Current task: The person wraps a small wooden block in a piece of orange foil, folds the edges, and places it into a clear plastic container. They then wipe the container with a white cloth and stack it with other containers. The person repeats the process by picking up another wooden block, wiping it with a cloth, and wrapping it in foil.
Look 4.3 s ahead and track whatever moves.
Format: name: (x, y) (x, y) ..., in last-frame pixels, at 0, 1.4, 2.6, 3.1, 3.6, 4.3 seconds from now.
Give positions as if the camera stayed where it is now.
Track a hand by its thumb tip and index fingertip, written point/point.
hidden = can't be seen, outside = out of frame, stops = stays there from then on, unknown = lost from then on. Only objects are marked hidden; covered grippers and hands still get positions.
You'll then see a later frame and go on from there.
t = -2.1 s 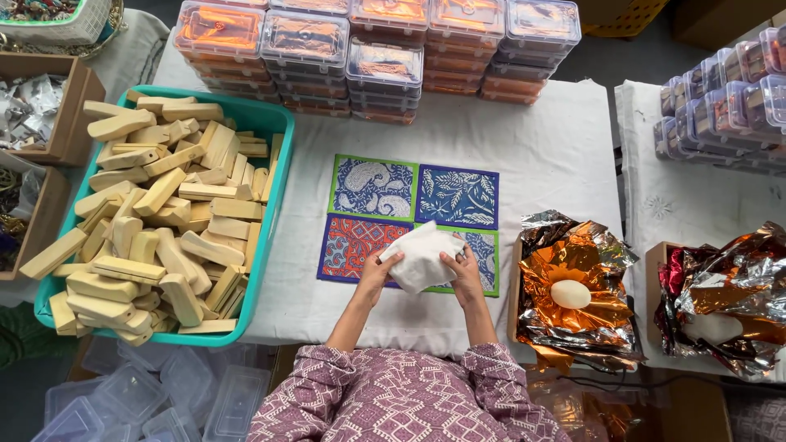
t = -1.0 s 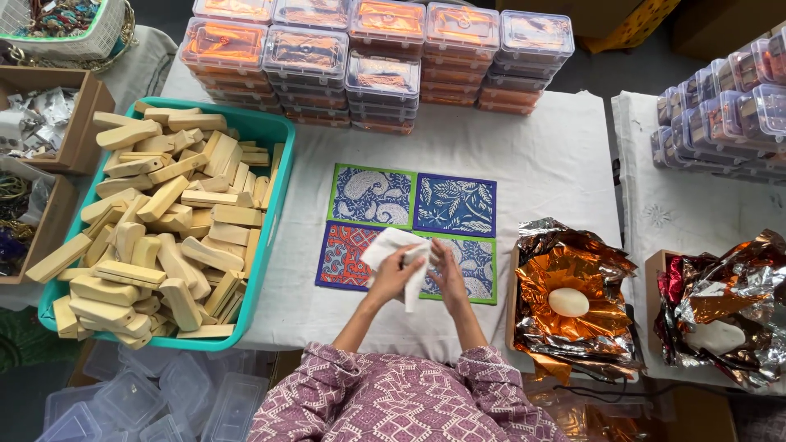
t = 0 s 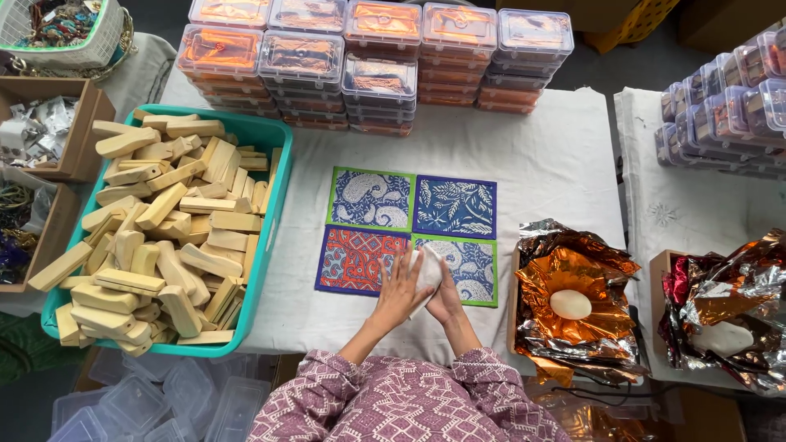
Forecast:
white cloth: (427, 270) (447, 259) (426, 263) (437, 261) (448, 263) (440, 263)
pale wooden block: (130, 281) (130, 281) (128, 270) (205, 223) (386, 216) (390, 224)
left hand: (433, 288)/(424, 250) (359, 254)/(356, 245) (148, 285)/(121, 282) (224, 229)/(203, 241) (383, 224)/(384, 218) (208, 213)/(211, 196)
right hand: (443, 259)/(422, 249) (456, 255)/(450, 249) (431, 257)/(427, 251) (448, 253)/(440, 247) (462, 256)/(452, 248) (455, 254)/(446, 247)

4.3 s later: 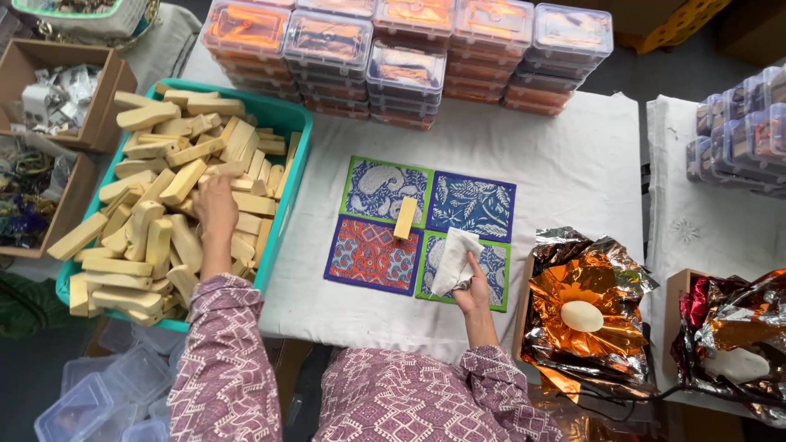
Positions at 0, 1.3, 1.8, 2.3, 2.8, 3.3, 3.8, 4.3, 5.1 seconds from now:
white cloth: (454, 262) (460, 256) (455, 257) (464, 254) (431, 270) (443, 271) (447, 260) (458, 266) (449, 260)
pale wooden block: (222, 172) (446, 256) (441, 252) (462, 262) (426, 242) (425, 262) (439, 275) (455, 278) (444, 265)
left hand: (226, 190)/(229, 173) (443, 269)/(435, 254) (433, 260)/(428, 255) (452, 294)/(453, 271) (427, 273)/(407, 235) (403, 255)/(408, 244) (436, 296)/(413, 243) (455, 307)/(453, 282) (441, 288)/(441, 265)
right hand: (470, 254)/(461, 246) (479, 251)/(474, 233) (463, 248)/(463, 231) (480, 244)/(470, 232) (433, 255)/(430, 242) (450, 256)/(444, 251) (457, 254)/(440, 249) (468, 260)/(454, 252) (461, 252)/(451, 244)

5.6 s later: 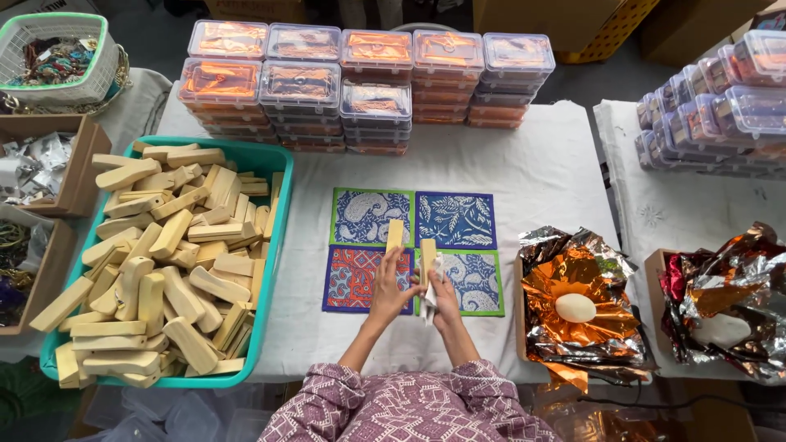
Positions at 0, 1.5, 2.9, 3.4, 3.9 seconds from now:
white cloth: (432, 290) (430, 281) (453, 265) (427, 279) (458, 269)
pale wooden block: (427, 262) (416, 272) (436, 269) (424, 249) (440, 276)
left hand: (424, 286)/(400, 245) (404, 260)/(401, 245) (416, 272)/(419, 258) (423, 282)/(377, 247) (424, 283)/(422, 267)
right hand: (432, 270)/(424, 263) (429, 268)/(422, 267) (460, 254)/(452, 248) (426, 267)/(426, 255) (464, 258)/(459, 252)

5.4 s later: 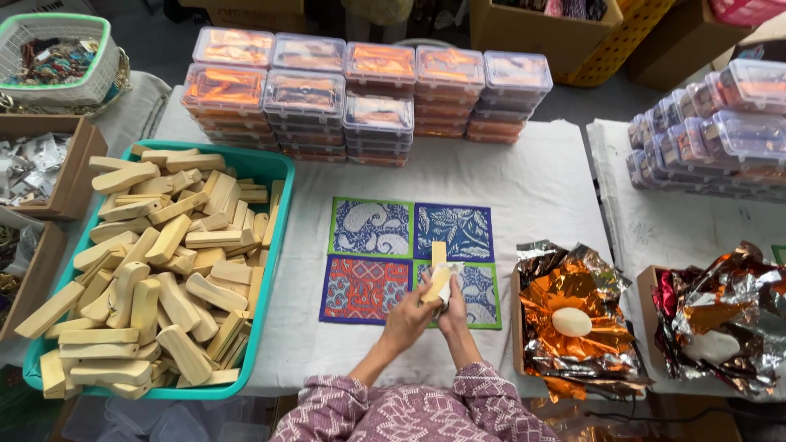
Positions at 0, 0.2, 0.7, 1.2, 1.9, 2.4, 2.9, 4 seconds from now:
white cloth: (446, 282) (441, 270) (423, 291) (456, 264) (420, 291) (424, 284) (447, 266) (419, 287)
pale wooden block: (436, 286) (436, 284) (418, 264) (439, 282) (432, 268) (408, 284) (439, 287) (426, 262)
left hand: (433, 308)/(437, 297) (432, 309)/(429, 287) (420, 284)/(392, 246) (425, 290)/(427, 279) (420, 293)/(399, 261) (401, 268)/(402, 259) (430, 301)/(429, 286) (420, 289)/(405, 263)
right hand: (456, 275)/(437, 265) (446, 266)/(439, 260) (424, 275)/(415, 268) (459, 258)/(447, 256) (424, 276)/(419, 270) (421, 284)/(417, 281) (461, 259)/(439, 258) (429, 270)/(418, 266)

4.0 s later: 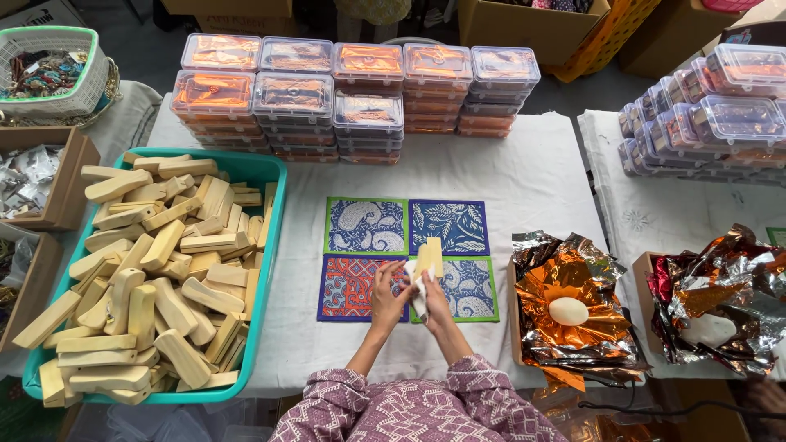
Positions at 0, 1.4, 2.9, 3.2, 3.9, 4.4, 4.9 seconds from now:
white cloth: (418, 287) (426, 288) (437, 269) (417, 274) (304, 263) stops
pale wooden block: (424, 263) (416, 267) (406, 259) (406, 259) (406, 259) (405, 259) (393, 257)
left hand: (418, 289)/(403, 263) (420, 295)/(395, 258) (420, 301)/(389, 270) (425, 294)/(411, 278) (355, 276)/(329, 257) (415, 284)/(409, 275) (393, 270)/(381, 262)
right hand: (427, 271)/(416, 266) (424, 276)/(417, 273) (438, 267)/(448, 249) (435, 270)/(426, 255) (439, 275)/(442, 264) (426, 272)/(439, 254) (443, 262)/(454, 252)

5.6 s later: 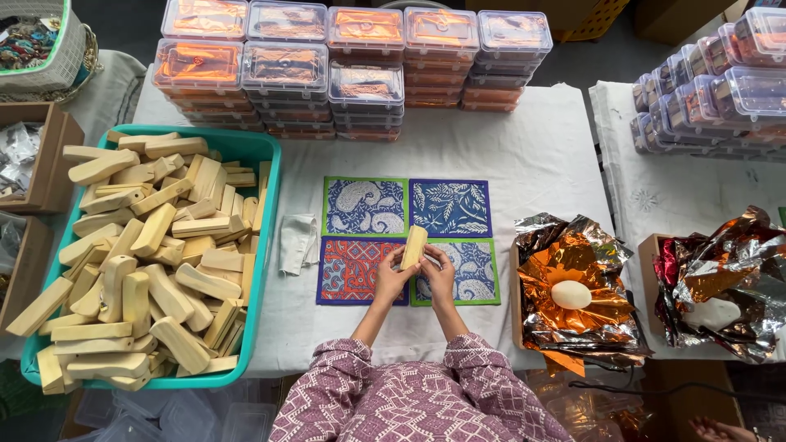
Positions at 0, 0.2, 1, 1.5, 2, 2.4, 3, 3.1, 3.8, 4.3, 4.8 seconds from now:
orange foil sheet: (572, 284) (572, 284) (572, 284) (572, 284) (572, 284) (572, 284) (572, 284) (572, 284) (585, 279) stops
left hand: (418, 264)/(405, 245) (409, 260)/(405, 236) (402, 256)/(408, 236) (402, 255)/(406, 235) (401, 256)/(404, 236) (400, 250)/(405, 232) (408, 260)/(404, 226) (407, 257)/(395, 225) (401, 270)/(398, 254) (404, 271)/(402, 256) (490, 294)/(495, 265)
right hand: (423, 256)/(425, 244) (431, 254)/(438, 240) (425, 256)/(419, 235) (423, 255)/(419, 234) (422, 256)/(418, 235) (423, 248)/(420, 227) (432, 240)/(445, 216) (463, 233)/(485, 214) (560, 270)/(573, 266) (585, 252)/(596, 252) (542, 235)/(550, 234)

